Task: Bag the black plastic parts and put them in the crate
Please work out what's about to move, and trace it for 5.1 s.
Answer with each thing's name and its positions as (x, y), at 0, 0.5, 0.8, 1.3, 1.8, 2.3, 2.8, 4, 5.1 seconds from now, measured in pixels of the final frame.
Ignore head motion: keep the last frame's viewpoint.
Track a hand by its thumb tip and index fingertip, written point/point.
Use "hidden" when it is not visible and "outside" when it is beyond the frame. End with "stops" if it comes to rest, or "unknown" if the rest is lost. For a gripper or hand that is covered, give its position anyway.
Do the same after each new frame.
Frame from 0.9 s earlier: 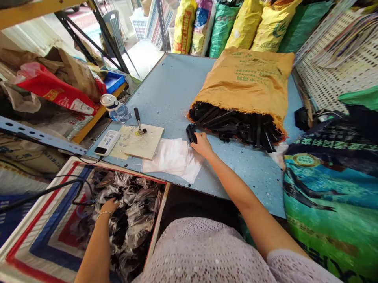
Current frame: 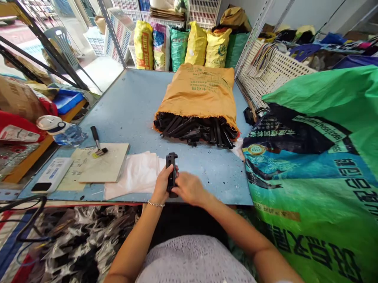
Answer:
pair of black plastic parts: (171, 173) (194, 173) (191, 185) (191, 185) (191, 185) (191, 185) (191, 185) hidden hidden
black plastic part: hidden hidden (178, 151) (177, 162) (168, 162) (186, 181) (186, 181) hidden hidden
black plastic part: hidden hidden hidden hidden hidden (172, 138) (175, 168) hidden hidden
black plastic part: hidden hidden hidden hidden hidden hidden hidden (193, 138) (167, 160)
left hand: (174, 164)/(177, 167) (197, 177)/(191, 164) (176, 147)/(178, 146) (181, 168)/(178, 154) (167, 158)/(169, 156) (187, 172)/(183, 166) (177, 163)/(174, 155) (175, 154)/(177, 156) (168, 160)/(167, 153)
right hand: (173, 183)/(176, 183) (195, 134)/(191, 124) (185, 162)/(186, 158) (180, 155)/(178, 141) (173, 177)/(179, 178) (180, 137)/(179, 135) (178, 149)/(183, 157) (180, 162)/(180, 160) (175, 169)/(176, 167)

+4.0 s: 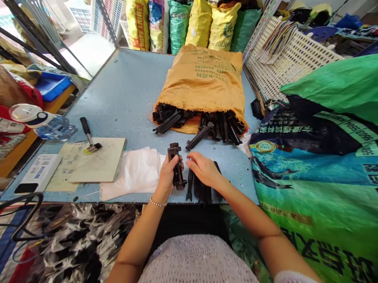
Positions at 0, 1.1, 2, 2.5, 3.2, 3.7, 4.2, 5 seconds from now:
black plastic part: (200, 136) (170, 161) (181, 177) hidden hidden hidden hidden hidden
black plastic part: (168, 123) (168, 123) (168, 123) (162, 125) (159, 159) (185, 180) (185, 173) (136, 160)
left hand: (179, 154)/(181, 155) (172, 161)/(170, 152) (181, 170)/(178, 166) (174, 168)/(173, 161) (159, 149)/(163, 149) (185, 168)/(182, 166) (171, 168)/(174, 163) (122, 180)/(132, 169)
right hand: (185, 163)/(185, 160) (180, 172)/(181, 168) (209, 178)/(207, 172) (170, 125)/(166, 119) (165, 158)/(171, 163) (219, 180)/(215, 167) (188, 190)/(186, 177) (146, 164)/(146, 164)

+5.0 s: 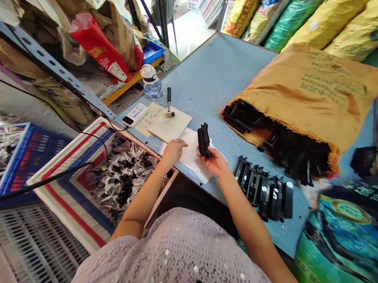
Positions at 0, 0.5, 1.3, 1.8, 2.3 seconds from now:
black plastic part: (204, 141) (201, 156) (148, 186) hidden hidden
clear plastic bag: (189, 148) (191, 147) (157, 181) hidden hidden
left hand: (179, 148)/(188, 144) (176, 146)/(182, 140) (150, 187)/(155, 184) (166, 149)/(163, 144) (208, 162)/(209, 159)
right hand: (204, 147)/(202, 147) (206, 164)/(199, 169) (221, 181)/(221, 179) (238, 183)/(235, 171) (254, 161)/(252, 149)

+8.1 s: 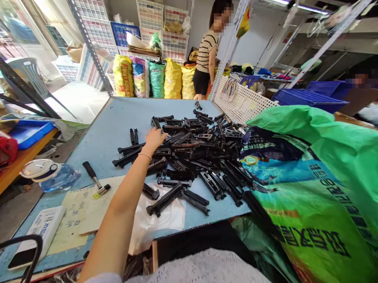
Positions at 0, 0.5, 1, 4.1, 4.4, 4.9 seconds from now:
left hand: (170, 134)/(166, 131) (144, 146)/(138, 144) unknown

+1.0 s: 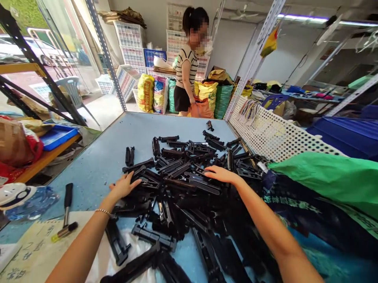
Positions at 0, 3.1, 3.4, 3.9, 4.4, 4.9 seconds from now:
pile of black plastic parts: (183, 185) (193, 199) (193, 199) (193, 199) (191, 195) (189, 188)
right hand: (205, 174)/(204, 171) outside/(175, 265) outside/(203, 252) (209, 267)/(205, 243) (195, 269)/(200, 239) (196, 262)/(199, 237)

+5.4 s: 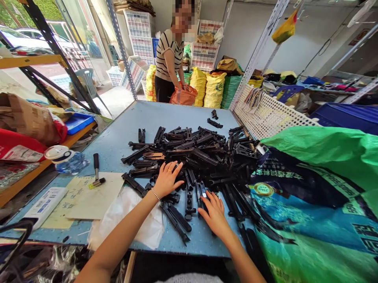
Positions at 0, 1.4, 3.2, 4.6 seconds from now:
left hand: (183, 181)/(182, 163) (182, 178)/(182, 164) (201, 204)/(186, 187) unknown
right hand: (200, 208)/(200, 198) (236, 206)/(237, 198) (216, 202)/(217, 192) (178, 150)/(179, 144)

